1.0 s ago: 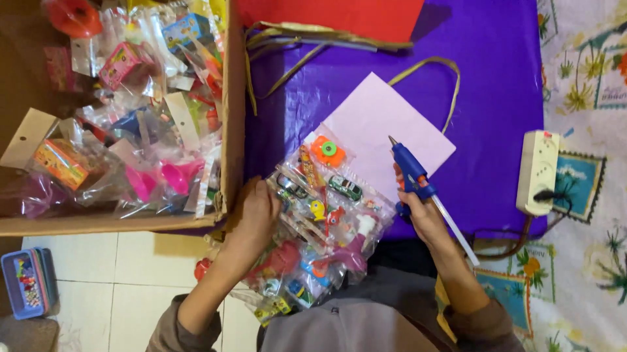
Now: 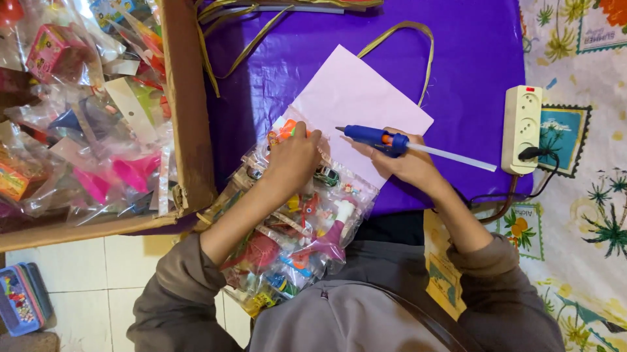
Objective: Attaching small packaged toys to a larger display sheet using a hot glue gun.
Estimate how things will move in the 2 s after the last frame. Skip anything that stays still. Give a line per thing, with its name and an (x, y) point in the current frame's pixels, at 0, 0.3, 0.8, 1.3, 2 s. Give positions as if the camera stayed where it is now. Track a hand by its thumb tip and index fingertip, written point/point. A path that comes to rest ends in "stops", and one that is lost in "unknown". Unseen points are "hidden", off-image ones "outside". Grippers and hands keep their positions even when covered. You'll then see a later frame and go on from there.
blue hot glue gun: (377, 139) (371, 140) (364, 140) stops
right hand: (354, 146)/(360, 145) (366, 151)/(369, 147) (365, 152)/(367, 146) stops

